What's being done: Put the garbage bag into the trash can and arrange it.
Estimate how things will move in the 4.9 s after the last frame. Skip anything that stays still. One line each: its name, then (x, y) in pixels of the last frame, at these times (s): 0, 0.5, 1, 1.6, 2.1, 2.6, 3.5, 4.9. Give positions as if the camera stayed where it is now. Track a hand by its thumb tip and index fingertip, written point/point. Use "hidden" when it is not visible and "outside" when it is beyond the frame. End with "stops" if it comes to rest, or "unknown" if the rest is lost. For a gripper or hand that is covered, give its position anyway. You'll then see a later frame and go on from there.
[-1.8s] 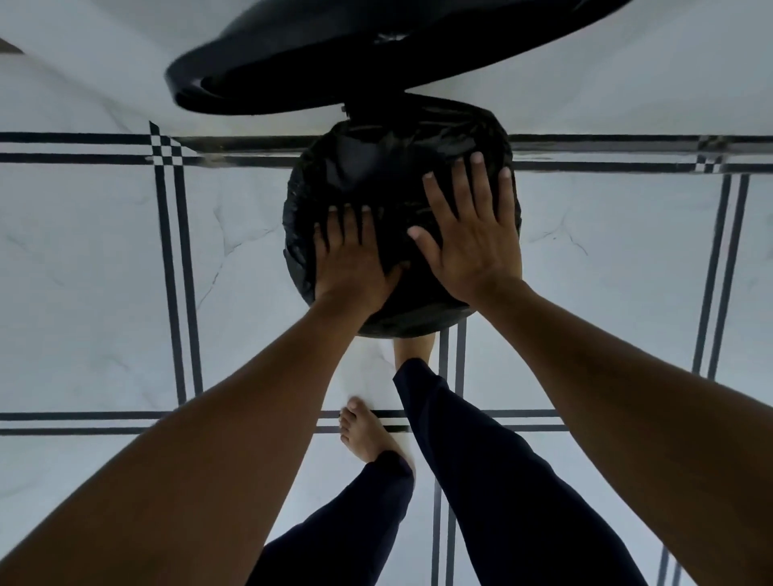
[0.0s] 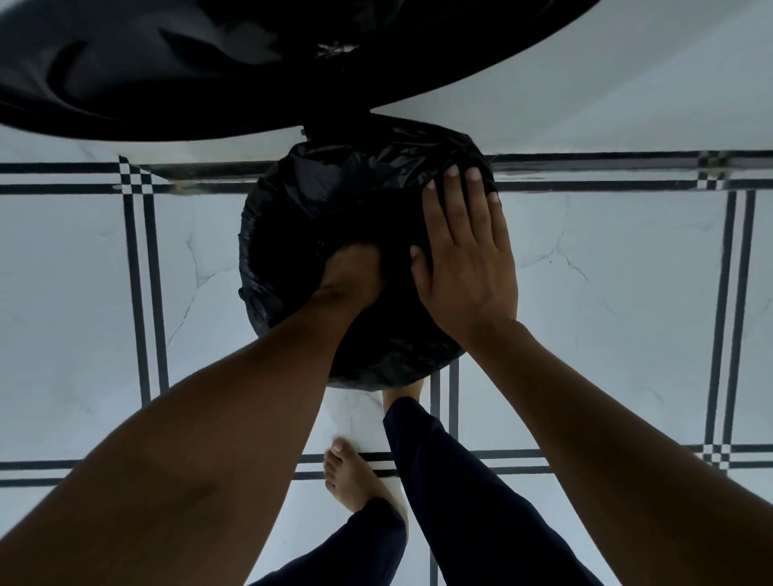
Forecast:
black garbage bag: (372, 248) (365, 247) (367, 249) (368, 263) (350, 289) (363, 276) (352, 284) (351, 281)
left hand: (390, 262)/(372, 246) (387, 253)/(366, 252) (346, 410)/(342, 413) (377, 267)/(370, 259) (319, 369)/(327, 376) (299, 360)/(311, 340) (238, 351)/(279, 334) (249, 337)/(297, 329)
right hand: (424, 238)/(442, 178) (427, 239)/(442, 177) (429, 243)/(439, 178) (429, 244)/(433, 191) (464, 309)/(454, 309) (466, 350)/(448, 330) (438, 354)/(429, 338) (469, 346)/(440, 335)

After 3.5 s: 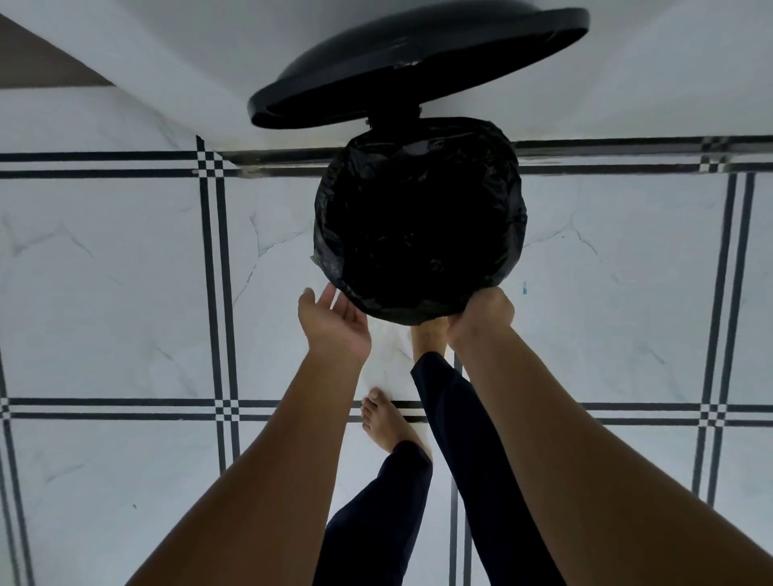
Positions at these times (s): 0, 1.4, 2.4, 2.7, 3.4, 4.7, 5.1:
black garbage bag: (419, 220) (410, 226) (418, 213) (418, 208) (414, 183) (423, 224) (423, 224)
left hand: (315, 289)/(343, 280) (323, 280)/(356, 278) (315, 238)/(330, 239) (301, 213)/(314, 203) (337, 151)/(348, 153) (343, 169)/(332, 181) (312, 134)/(339, 135)
right hand: (469, 292)/(461, 281) (492, 291)/(468, 286) (520, 234)/(507, 238) (551, 211)/(547, 204) (451, 125)/(456, 129) (465, 177)/(483, 165) (453, 108)/(470, 58)

